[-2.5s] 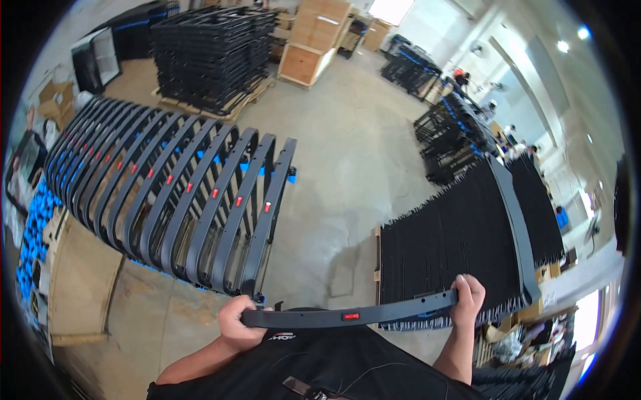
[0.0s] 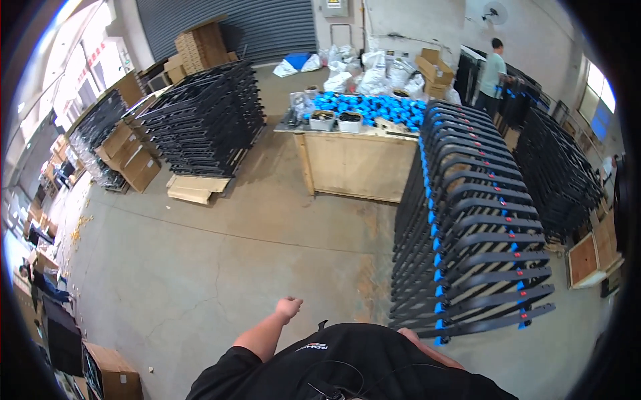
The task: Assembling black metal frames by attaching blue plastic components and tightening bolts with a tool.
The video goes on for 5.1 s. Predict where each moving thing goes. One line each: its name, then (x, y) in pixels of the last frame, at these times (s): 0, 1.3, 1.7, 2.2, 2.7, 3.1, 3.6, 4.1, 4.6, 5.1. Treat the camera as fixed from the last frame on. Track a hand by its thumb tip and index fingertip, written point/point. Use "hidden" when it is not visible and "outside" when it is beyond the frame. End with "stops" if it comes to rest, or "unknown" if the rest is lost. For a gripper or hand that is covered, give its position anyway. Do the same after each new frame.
black metal frame: hidden (219, 75) (219, 75) (219, 75) (218, 77) (221, 75) (224, 75) (208, 80) (192, 101) (217, 103)
left hand: (301, 302)/(300, 305) (241, 225)/(242, 228) (246, 156)/(244, 161) (230, 130)/(231, 132) (220, 79)/(217, 79) (221, 79)/(219, 80) (218, 83)/(212, 87) (213, 101)/(216, 101) (213, 115)/(217, 118) (207, 134)/(210, 136)
right hand: (392, 337)/(395, 340) (339, 181)/(344, 181) (320, 145)/(321, 147) (278, 98)/(279, 99) (272, 95)/(272, 96) (260, 64)/(260, 66) (252, 54)/(253, 56) (203, 58)/(205, 56) (189, 76)/(190, 76) (214, 95)/(218, 95)

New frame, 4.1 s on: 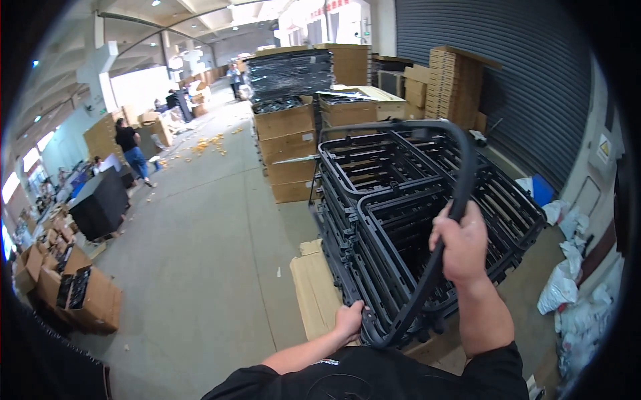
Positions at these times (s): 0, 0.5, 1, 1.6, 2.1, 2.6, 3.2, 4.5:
black metal frame: (393, 225) (315, 257) outside hidden hidden hidden hidden hidden
left hand: (360, 301)/(364, 306) (324, 361)/(325, 366) (287, 365)/(289, 368) unknown
right hand: (438, 220)/(446, 214) (338, 239)/(343, 235) outside unknown

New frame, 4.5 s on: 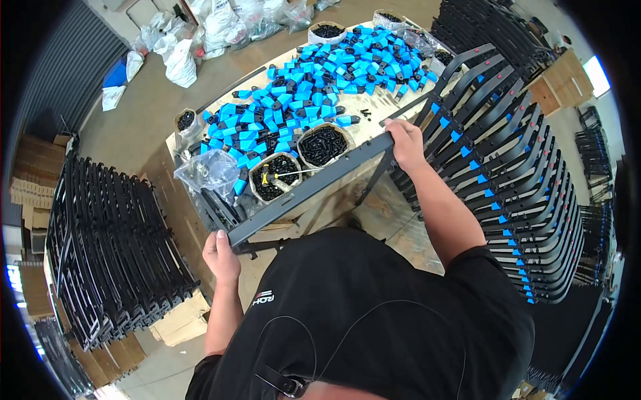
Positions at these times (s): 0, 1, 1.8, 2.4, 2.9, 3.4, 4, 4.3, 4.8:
black metal frame: (311, 188) (298, 152) (296, 158) stops
left hand: (220, 230)/(225, 247) (232, 164)/(225, 169) (241, 161)/(233, 169) (238, 162)/(232, 172) stops
right hand: (389, 120)/(386, 132) (352, 169)/(351, 159) (326, 143)/(320, 139) (325, 133)/(329, 133) (321, 133)/(322, 132) (301, 125)/(303, 118) (320, 141)/(319, 137) (320, 139)/(318, 136) (326, 145)/(322, 139)

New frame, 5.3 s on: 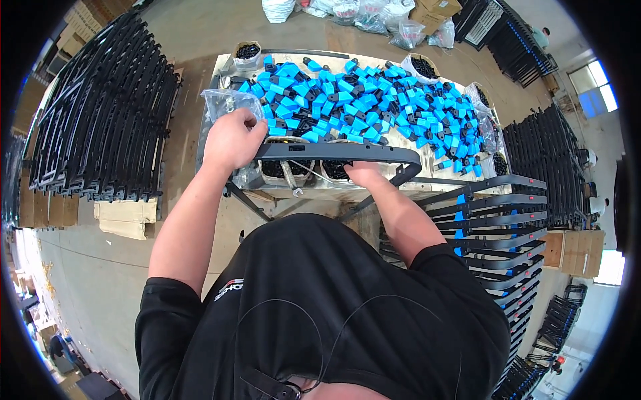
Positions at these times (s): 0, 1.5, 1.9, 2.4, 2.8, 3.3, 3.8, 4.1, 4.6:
handful of black bolts: hidden (359, 198) (378, 231) (379, 242) (369, 249) (376, 249) (384, 227) (392, 229) (402, 253)
left hand: (263, 124)/(253, 129) (254, 121)/(242, 126) (249, 160)/(248, 161) (281, 174)/(281, 162) (280, 168)/(280, 157) (276, 167)/(275, 162) (356, 203)/(358, 193) (361, 207)/(359, 193) (348, 140)/(343, 130)
right hand: (349, 165)/(351, 155) (360, 190)/(355, 187) (377, 223)/(374, 221) (377, 228)/(378, 236) (369, 237)/(370, 243) (378, 236)/(378, 242) (391, 212)/(383, 219) (393, 216)/(388, 223) (404, 245)/(398, 244)

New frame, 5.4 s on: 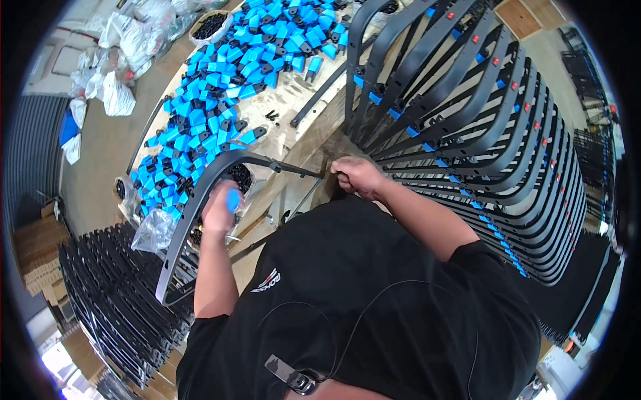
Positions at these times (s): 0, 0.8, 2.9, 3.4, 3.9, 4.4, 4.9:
handful of black bolts: (340, 174) (310, 167) hidden (313, 167) (306, 166) (300, 164) (297, 165)
blue plastic component with black tab: (232, 200) (300, 192) (293, 195) (302, 195) (294, 181) stops
left hand: (230, 180)/(234, 180) (301, 184)/(299, 181) (285, 189)/(289, 192) (294, 184)/(297, 189) (292, 174)/(290, 174) stops
right hand: (336, 166)/(334, 174) (302, 157)/(299, 163) (290, 213)/(302, 195) (304, 160)/(303, 167) (294, 162)/(297, 163) (283, 157)/(283, 162) (280, 158)/(282, 163)

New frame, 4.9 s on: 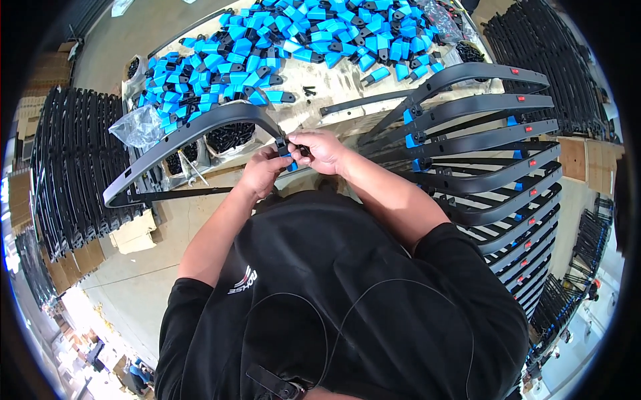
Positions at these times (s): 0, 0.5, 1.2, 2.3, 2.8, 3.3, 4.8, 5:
handful of black bolts: (302, 151) (302, 158) (301, 169) hidden hidden hidden hidden hidden
blue plastic component with black tab: (288, 161) (287, 158) (285, 146) hidden hidden hidden (283, 148) (283, 148)
blue plastic component with black tab: hidden hidden hidden hidden hidden hidden (343, 132) (250, 198)
left hand: (289, 158)/(289, 150) (289, 161)/(289, 156) (291, 173)/(288, 165) (270, 140)/(273, 152) (264, 149)/(264, 153) (268, 144)/(269, 149) (239, 188)/(245, 194) (232, 181)/(242, 190)
right hand: (292, 135)/(291, 140) (287, 133)/(290, 150) (293, 144)/(283, 161) (286, 147)/(293, 142) (286, 147)/(293, 143) (286, 148)/(293, 143) (338, 134)/(326, 126) (258, 207)/(252, 192)

